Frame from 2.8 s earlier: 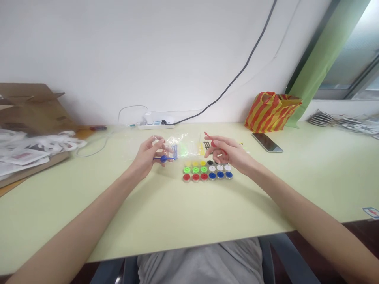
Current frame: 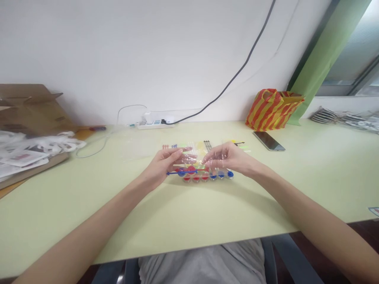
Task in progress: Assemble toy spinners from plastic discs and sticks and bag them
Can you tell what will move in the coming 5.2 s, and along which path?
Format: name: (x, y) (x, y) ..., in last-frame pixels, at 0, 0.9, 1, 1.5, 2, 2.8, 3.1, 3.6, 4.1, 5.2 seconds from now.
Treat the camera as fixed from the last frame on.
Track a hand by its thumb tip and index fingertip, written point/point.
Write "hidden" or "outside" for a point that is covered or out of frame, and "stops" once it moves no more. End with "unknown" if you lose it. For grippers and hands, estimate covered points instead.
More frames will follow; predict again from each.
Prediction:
clear plastic bag: (196, 161) (197, 161) (197, 161) (190, 156) (179, 151) (179, 153) (179, 153) (180, 154) (180, 154) (179, 151)
blue toy spinner: (182, 172) (182, 173) (182, 173) (179, 170) (176, 159) (176, 161) stops
red toy spinner: (191, 170) (191, 170) (191, 170) (189, 168) (184, 154) (184, 158) stops
white toy spinner: hidden hidden hidden hidden (240, 152) (240, 152) (241, 153) (243, 153) (251, 151) (219, 141)
left hand: (186, 150)/(192, 151) (184, 149)/(192, 152) (184, 148)/(192, 151) (181, 146)/(189, 147) (171, 139)/(178, 138) (174, 141)/(181, 141) (174, 140)/(181, 140) (174, 140)/(182, 142) (175, 140)/(182, 142) (168, 138)/(179, 139)
right hand: (205, 168)/(204, 166) (205, 169)/(206, 164) (204, 168)/(206, 163) (213, 148)/(214, 148) (251, 151)/(249, 149) (240, 153)/(237, 150) (241, 149)/(244, 152) (243, 157)/(252, 162) (253, 156)/(259, 159) (227, 139)/(230, 147)

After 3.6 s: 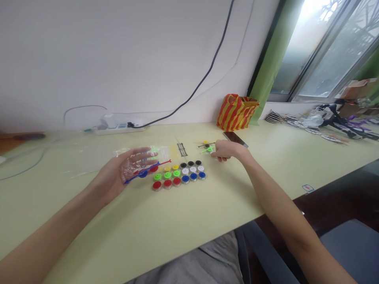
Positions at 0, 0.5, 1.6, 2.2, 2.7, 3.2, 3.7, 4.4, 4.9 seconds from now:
clear plastic bag: (147, 163) (147, 163) (146, 159) (159, 163) (161, 164) (162, 165) (161, 164) (162, 165) (163, 166)
blue toy spinner: (143, 173) (143, 173) (140, 173) (146, 178) (148, 181) (148, 181) (147, 180) (148, 182) (148, 183)
red toy spinner: (154, 168) (154, 168) (151, 169) (157, 175) (159, 178) (159, 178) (158, 178) (159, 180) (159, 182)
white toy spinner: (214, 155) (220, 152) (189, 146) (173, 165) (169, 172) (169, 173) (168, 172) (168, 174) (167, 176)
left hand: (138, 148)/(150, 149) (139, 148)/(150, 149) (131, 147)/(145, 147) (140, 150)/(155, 150) (141, 151)/(159, 151) (143, 151)/(160, 152) (141, 150)/(158, 150) (141, 151)/(159, 151) (143, 151)/(161, 153)
right hand: (214, 158)/(221, 162) (223, 157)/(227, 159) (195, 143)/(200, 151) (183, 161)/(185, 167) (177, 168)/(179, 175) (180, 175)/(181, 180) (181, 170)/(194, 176) (181, 174)/(194, 177) (181, 176)/(190, 176)

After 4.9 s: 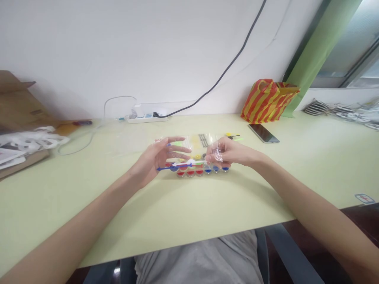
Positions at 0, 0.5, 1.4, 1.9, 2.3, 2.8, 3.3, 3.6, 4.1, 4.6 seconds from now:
clear plastic bag: (188, 153) (189, 153) (178, 148) (179, 147) (178, 147) (177, 145) (173, 143) (175, 144) (183, 151) (188, 152)
blue toy spinner: (174, 167) (173, 167) (169, 160) (170, 161) (169, 160) (169, 160) (166, 157) (168, 159) (175, 165) (177, 167)
red toy spinner: (184, 167) (183, 167) (179, 158) (179, 159) (178, 158) (177, 157) (176, 154) (177, 157) (184, 162) (186, 165)
white toy spinner: (191, 163) (191, 162) (186, 155) (186, 156) (186, 155) (185, 154) (183, 151) (185, 153) (191, 159) (194, 161)
green toy spinner: (234, 140) (234, 140) (234, 140) (238, 137) (238, 139) (232, 124) (207, 135) (204, 135) (195, 150) (189, 154)
left hand: (170, 137)/(185, 140) (169, 137)/(185, 139) (165, 134)/(177, 135) (166, 134)/(177, 136) (165, 133)/(177, 135) (161, 133)/(174, 134) (158, 130)/(170, 132) (160, 132)/(173, 132) (169, 137)/(183, 137) (171, 136)/(185, 138)
right hand: (206, 164)/(214, 165) (206, 157)/(208, 162) (233, 141)/(230, 143) (239, 144)/(244, 147) (243, 145)/(245, 146) (236, 120)/(237, 125) (216, 132)/(218, 138) (213, 133)/(213, 140) (205, 143)/(201, 149) (203, 152)/(206, 152)

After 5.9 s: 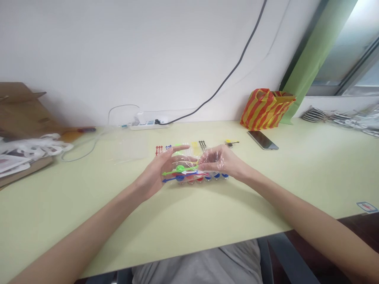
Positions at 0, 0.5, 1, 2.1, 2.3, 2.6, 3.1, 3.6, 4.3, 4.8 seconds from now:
clear plastic bag: (191, 166) (186, 158) (182, 157) (180, 157) (178, 151) (179, 151) (177, 153) (177, 157) (186, 160) (188, 165)
blue toy spinner: (179, 177) (177, 171) (176, 171) (175, 170) (174, 164) (176, 164) (175, 165) (173, 168) (175, 172) (176, 175)
red toy spinner: (189, 177) (187, 167) (186, 167) (185, 166) (183, 160) (184, 159) (183, 160) (183, 165) (185, 170) (186, 173)
white toy spinner: (198, 174) (196, 161) (195, 160) (193, 160) (185, 154) (186, 153) (184, 156) (188, 160) (194, 166) (195, 170)
green toy spinner: (181, 169) (176, 163) (175, 162) (174, 161) (171, 158) (173, 154) (172, 154) (174, 154) (176, 163) (177, 165)
black toy spinner: (230, 144) (230, 144) (230, 144) (230, 144) (230, 144) (230, 142) (236, 137) (218, 138) (194, 153) (191, 160)
left hand: (175, 147)/(189, 148) (169, 143)/(181, 143) (170, 144)/(178, 143) (168, 143)/(178, 142) (176, 150)/(175, 140) (182, 157)/(175, 138) (179, 156)/(180, 148) (179, 156)/(181, 148) (184, 162)/(186, 154) (186, 167)/(189, 157)
right hand: (199, 173)/(201, 170) (202, 157)/(196, 157) (216, 156)/(197, 151) (231, 138)/(221, 137) (242, 136)/(234, 136) (230, 143)/(226, 142) (231, 132)/(233, 136) (223, 128)/(227, 137) (207, 152)/(204, 151) (204, 156)/(208, 159)

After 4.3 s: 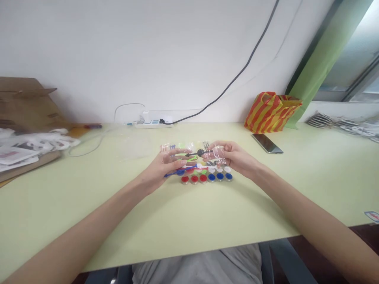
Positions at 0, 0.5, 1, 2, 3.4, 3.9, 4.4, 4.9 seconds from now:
clear plastic bag: (191, 159) (193, 164) (194, 165) (193, 166) (180, 157) (180, 157) (182, 157) (187, 159)
white toy spinner: (199, 166) (200, 170) (201, 170) (201, 173) (195, 160) (194, 160) (194, 159) (197, 164)
green toy spinner: (181, 162) (182, 164) (184, 164) (187, 168) (176, 165) stops
black toy spinner: (200, 152) (197, 159) (195, 157) (191, 163) (183, 159) (183, 159) (181, 159) (184, 162)
yellow toy spinner: (233, 142) (233, 142) (233, 142) (233, 142) (232, 142) (237, 138) (217, 142) (201, 152)
left hand: (189, 161)/(191, 153) (191, 166)/(194, 157) (191, 166)/(194, 155) (194, 168)/(194, 154) (184, 151)/(186, 150) (184, 151)/(185, 151) (182, 149)/(184, 149) (185, 152)/(187, 150)
right hand: (212, 152)/(209, 152) (210, 155)/(213, 159) (210, 154)/(204, 155) (204, 160)/(209, 158) (232, 143)/(230, 140) (232, 139)/(231, 141) (221, 135)/(224, 143) (212, 143)/(207, 156)

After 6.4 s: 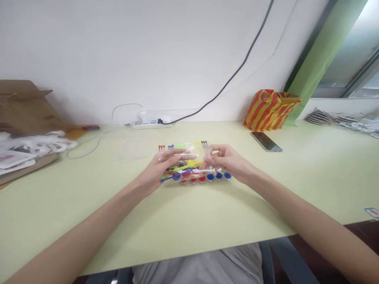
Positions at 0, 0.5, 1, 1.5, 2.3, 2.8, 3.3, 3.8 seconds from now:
clear plastic bag: (188, 164) (189, 166) (186, 160) (194, 162) (195, 159) (197, 153) (201, 153) (179, 156)
blue toy spinner: (176, 177) (178, 179) (176, 171) (192, 175) (196, 176) (192, 167) (211, 165) (180, 175)
red toy spinner: (187, 175) (189, 176) (185, 167) (199, 166) (204, 167) (202, 162) (212, 155) (182, 165)
white toy spinner: (196, 172) (198, 171) (194, 162) (204, 157) (207, 158) (208, 158) (210, 149) (183, 157)
green toy spinner: (176, 170) (178, 172) (174, 167) (187, 171) (190, 172) (186, 160) (204, 168) (177, 177)
black toy spinner: (182, 166) (184, 168) (181, 162) (193, 163) (195, 164) (195, 157) (204, 159) (174, 167)
yellow toy spinner: (191, 164) (191, 164) (185, 156) (200, 152) (199, 154) (204, 151) (204, 150) (175, 156)
left hand: (183, 154)/(188, 153) (190, 167)/(191, 154) (186, 161)/(185, 147) (183, 156)/(192, 146) (193, 176)/(197, 149) (186, 165)/(188, 144) (186, 161)/(192, 146) (185, 159)/(184, 144)
right hand: (203, 160)/(210, 161) (205, 152)/(202, 161) (202, 156)/(199, 156) (210, 147)/(214, 146) (211, 142)/(208, 144) (218, 136)/(222, 139) (201, 120)/(207, 125) (168, 120)/(179, 129)

